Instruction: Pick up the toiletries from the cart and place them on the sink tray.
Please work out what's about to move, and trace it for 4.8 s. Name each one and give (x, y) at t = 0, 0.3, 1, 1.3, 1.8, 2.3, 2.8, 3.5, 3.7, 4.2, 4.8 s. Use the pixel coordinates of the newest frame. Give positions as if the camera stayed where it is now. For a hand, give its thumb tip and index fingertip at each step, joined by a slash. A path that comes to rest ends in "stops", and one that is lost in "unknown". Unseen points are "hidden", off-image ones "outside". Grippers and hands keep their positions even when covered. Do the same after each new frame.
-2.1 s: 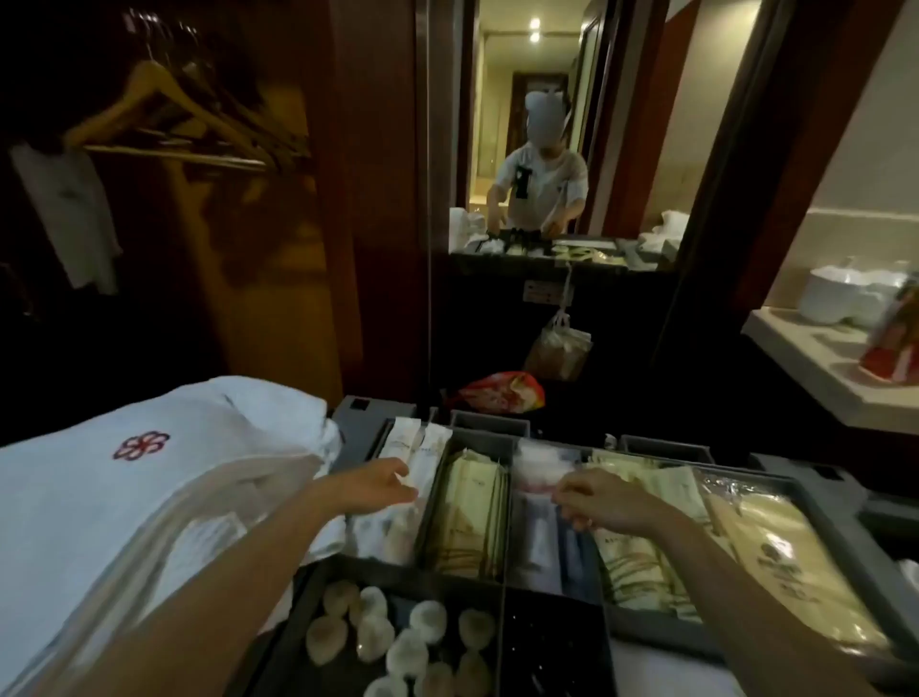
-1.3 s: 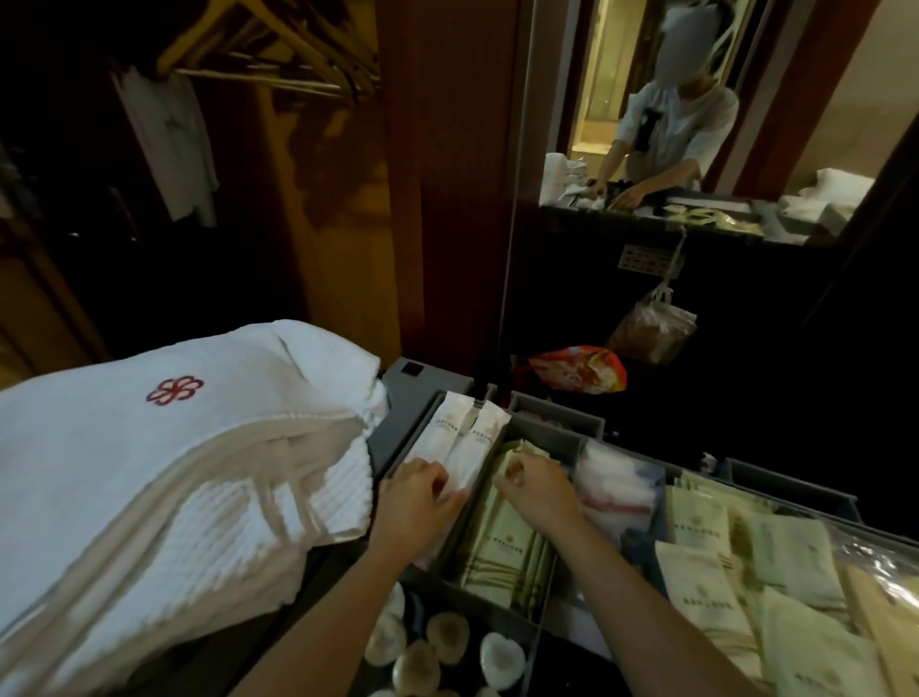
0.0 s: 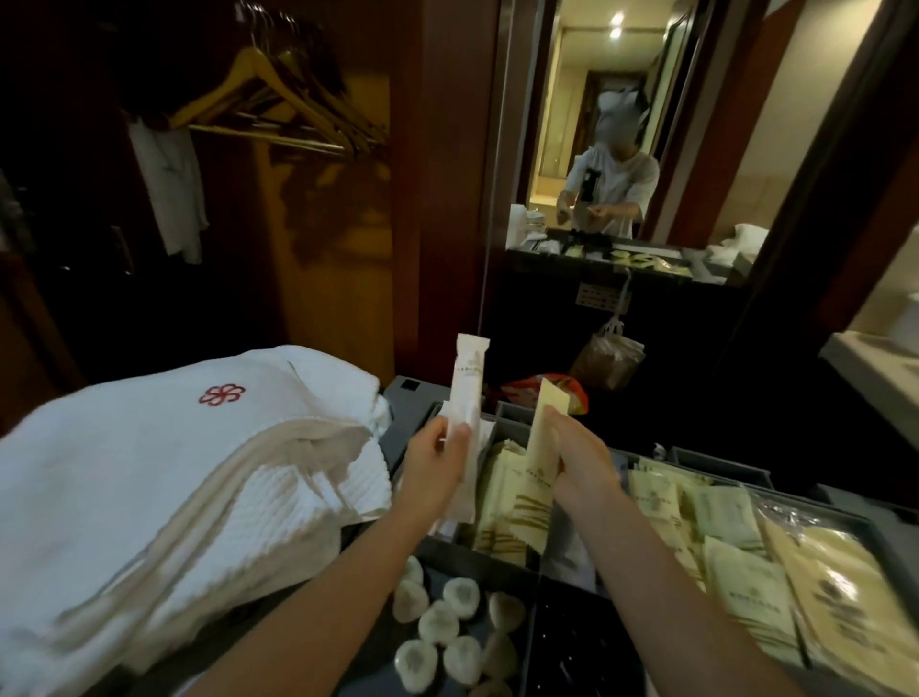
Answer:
long white toothbrush packet: (462, 427) (406, 502) outside outside hidden hidden hidden hidden hidden hidden hidden
long pale yellow comb packet: (540, 467) (441, 498) outside outside hidden hidden hidden hidden hidden hidden hidden
left hand: (462, 425)/(452, 452) (413, 486)/(408, 513) outside outside unknown
right hand: (538, 410)/(534, 416) (457, 412)/(444, 408) outside outside unknown

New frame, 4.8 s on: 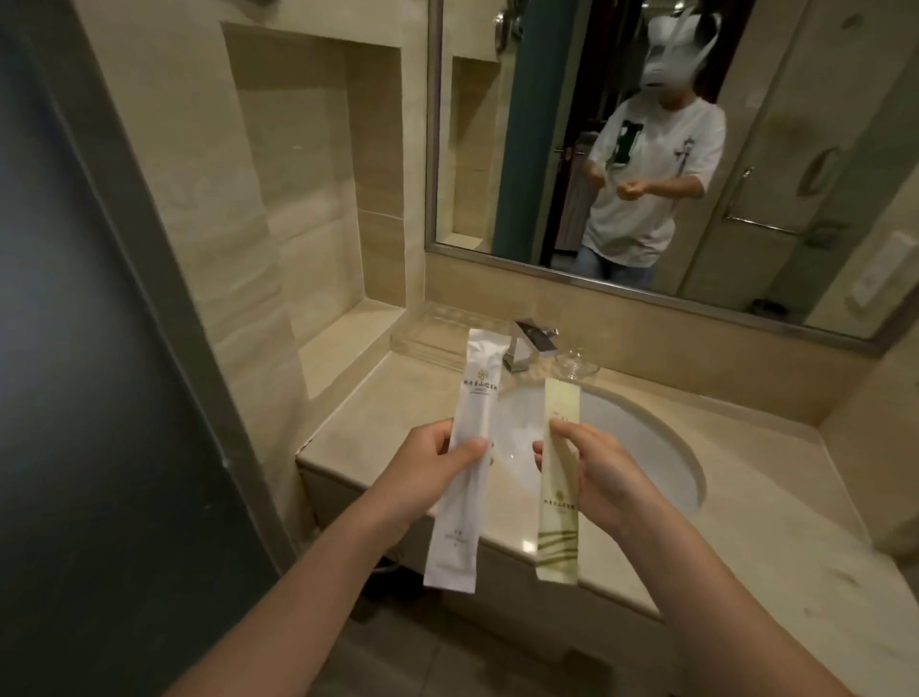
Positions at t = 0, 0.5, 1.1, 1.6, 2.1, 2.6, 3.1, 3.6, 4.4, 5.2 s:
long white toothbrush packet: (467, 463) (452, 359) (460, 347) (484, 356) (498, 351) (481, 362) (466, 373) (463, 373) (441, 365) (429, 378)
long pale yellow comb packet: (559, 481) (491, 352) (474, 334) (496, 346) (508, 342) (493, 352) (478, 362) (476, 362) (454, 348) (469, 375)
clear acrylic tray drawer: (442, 342) (442, 342) (442, 342) (442, 342) (452, 341) (438, 362) (429, 370) stops
left hand: (487, 433)/(497, 436) (458, 333)/(468, 338) (473, 326)/(480, 326) (447, 352)/(451, 357) (445, 344)/(444, 342) (428, 374)/(429, 371) (414, 383)/(416, 380) (410, 376)/(410, 374) (448, 335)/(452, 336) (415, 369)/(418, 372)
right hand: (547, 420)/(540, 426) (484, 312)/(481, 312) (472, 307)/(475, 310) (495, 324)/(494, 326) (507, 325)/(505, 320) (490, 333)/(487, 330) (471, 341)/(469, 341) (470, 342)/(465, 341) (447, 326)/(438, 332) (454, 359)/(452, 363)

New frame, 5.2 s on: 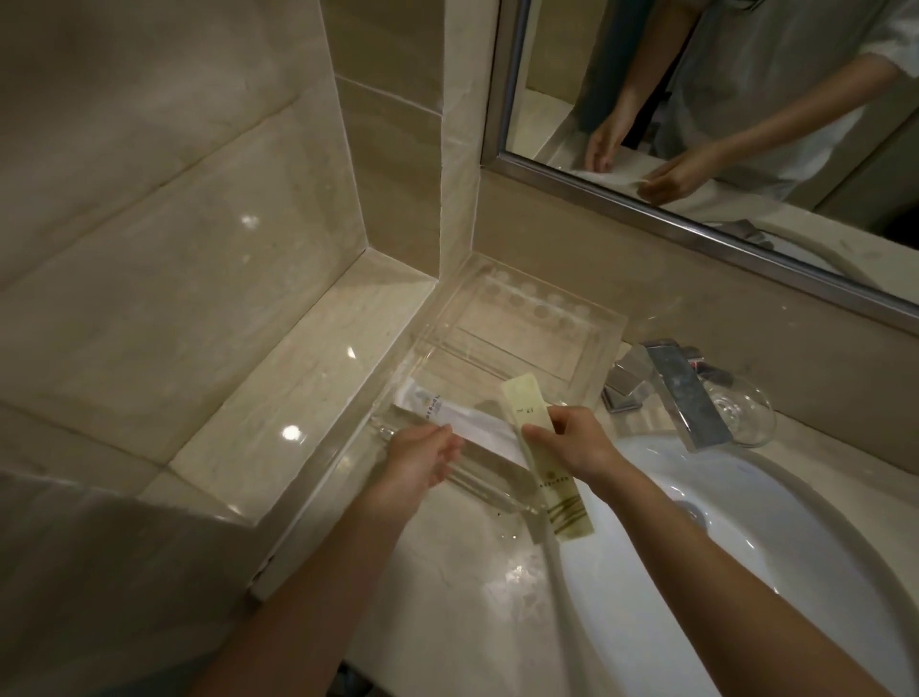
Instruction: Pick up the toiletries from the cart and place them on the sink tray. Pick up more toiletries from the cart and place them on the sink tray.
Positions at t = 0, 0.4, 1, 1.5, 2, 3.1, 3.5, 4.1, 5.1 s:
long white toothbrush packet: (474, 427) (463, 444) (459, 439) (459, 445) (459, 445) (459, 445) (459, 445) hidden hidden
long pale yellow comb packet: (547, 456) (527, 470) (514, 429) (488, 396) (488, 417) (476, 425) (476, 425) hidden hidden
left hand: (451, 431)/(456, 433) (459, 456)/(460, 420) (466, 433)/(469, 423) (482, 437)/(489, 436) (458, 435)/(460, 401) (429, 544)/(425, 532) outside unknown
right hand: (523, 426)/(519, 427) (503, 443)/(509, 456) (522, 401)/(510, 406) (496, 421)/(489, 422) (519, 420)/(512, 425) (487, 495)/(483, 500) outside unknown

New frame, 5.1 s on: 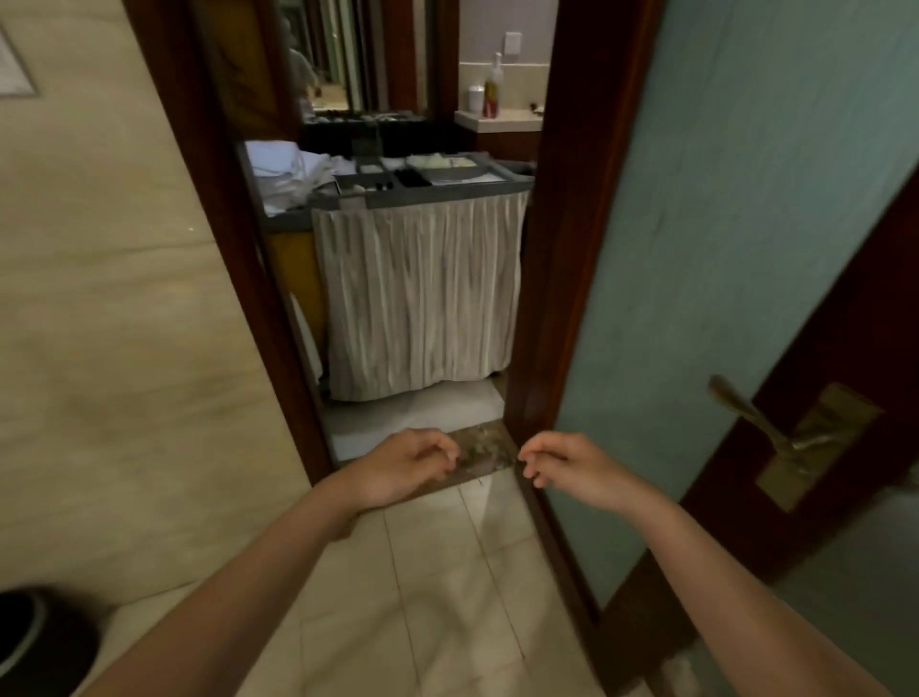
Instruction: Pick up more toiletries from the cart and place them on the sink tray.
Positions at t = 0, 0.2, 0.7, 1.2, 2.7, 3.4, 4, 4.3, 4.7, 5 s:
frosted razor kit packet: hidden hidden hidden hidden (397, 166) (397, 166) (397, 161) (398, 139) (397, 136) (392, 145)
left hand: (452, 454)/(461, 459) (443, 387)/(452, 390) (433, 266)/(439, 275) (400, 198)/(407, 204) (384, 152)/(389, 153) (386, 164)/(384, 164) (382, 162)/(383, 163) (378, 152)/(383, 151) (386, 147)/(383, 148) (387, 153)/(388, 154)
right hand: (530, 459)/(520, 465) (509, 376)/(503, 378) (478, 255)/(473, 261) (445, 202)/(439, 204) (418, 153)/(414, 155) (391, 173)/(390, 167) (391, 167)/(397, 159) (396, 146)/(393, 149) (396, 145)/(397, 147) (391, 155)/(388, 155)

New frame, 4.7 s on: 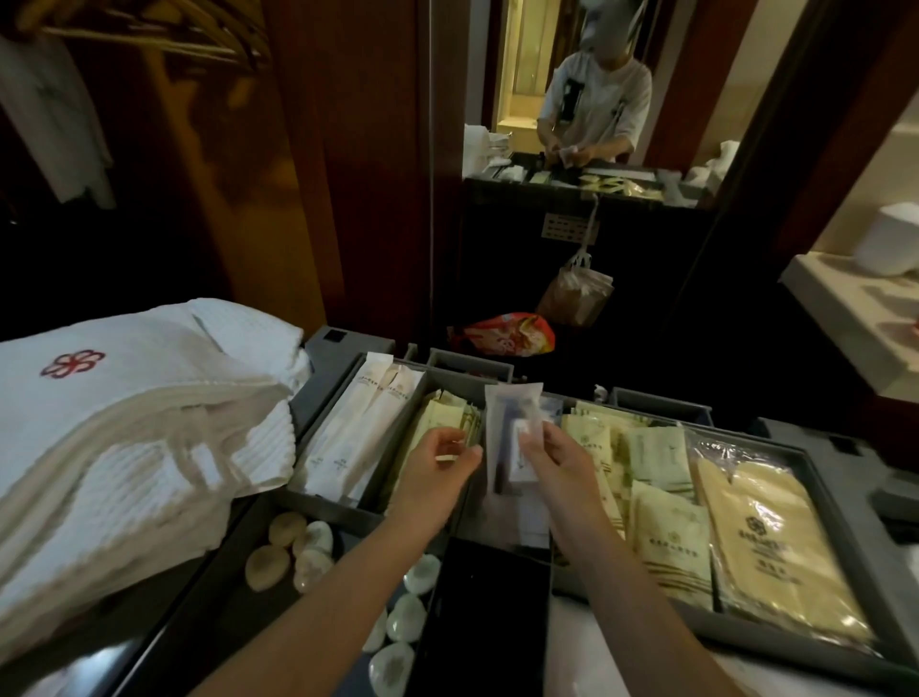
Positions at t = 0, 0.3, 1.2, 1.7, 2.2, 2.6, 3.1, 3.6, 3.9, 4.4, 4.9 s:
frosted razor kit packet: (513, 453) (474, 486) (430, 482) (426, 484) (366, 476) (320, 557) outside hidden hidden hidden hidden
frosted vanity kit packet with red nail file: (523, 417) (523, 417) (518, 422) (528, 410) (443, 448) (383, 497) outside hidden hidden hidden hidden
left hand: (475, 441)/(470, 429) (476, 455)/(479, 455) (438, 458)/(421, 472) (440, 458)/(422, 470) (397, 455)/(400, 439) (326, 496)/(347, 480) outside unknown
right hand: (520, 431)/(515, 449) (487, 461)/(473, 464) (518, 441)/(523, 425) (524, 409)/(528, 423) (442, 440)/(435, 444) (381, 486)/(410, 509) outside unknown

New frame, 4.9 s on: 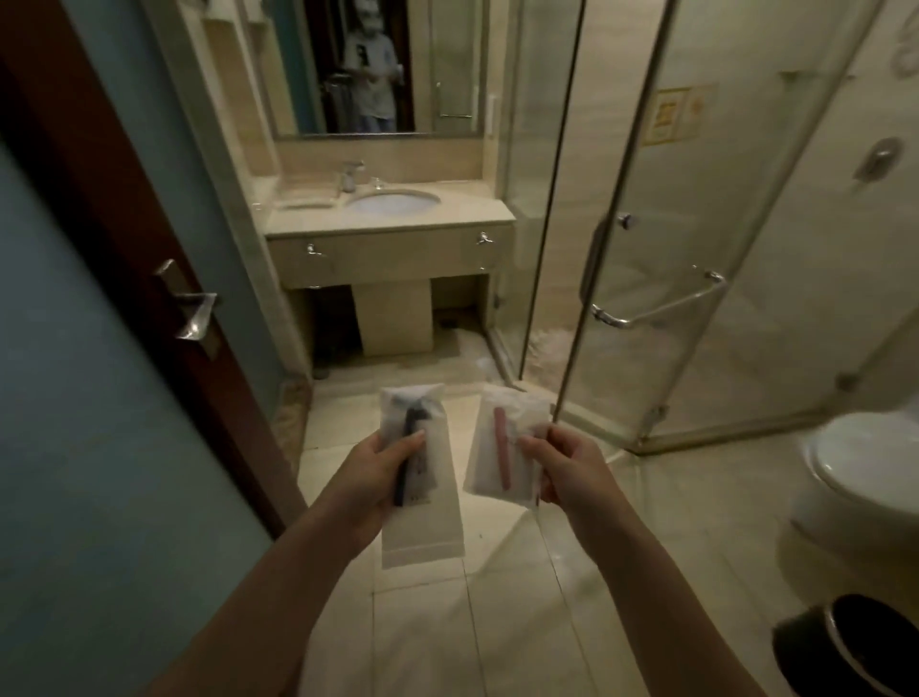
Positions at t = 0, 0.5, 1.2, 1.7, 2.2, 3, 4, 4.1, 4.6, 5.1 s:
frosted razor kit packet: (419, 474) (372, 339) (365, 234) (375, 207) (340, 177) (315, 177) (292, 192) stops
frosted vanity kit packet with red nail file: (507, 446) (442, 319) (410, 229) (410, 199) (378, 168) (341, 162) (321, 187) (322, 189) (316, 193) (316, 194)
left hand: (422, 436)/(434, 434) (376, 318)/(380, 319) (361, 223)/(363, 224) (368, 197)/(373, 202) (335, 168)/(340, 171) (309, 170)/(311, 174) (289, 186)/(288, 191) (287, 186)/(288, 191) (300, 196)/(290, 187) (293, 195)/(291, 184)
right hand: (519, 440)/(511, 449) (448, 314)/(439, 315) (415, 227)/(410, 230) (413, 198)/(407, 200) (380, 167)/(377, 169) (344, 165)/(342, 162) (324, 185)/(322, 186) (325, 188)/(323, 189) (320, 191)/(317, 192) (321, 195)/(320, 191)

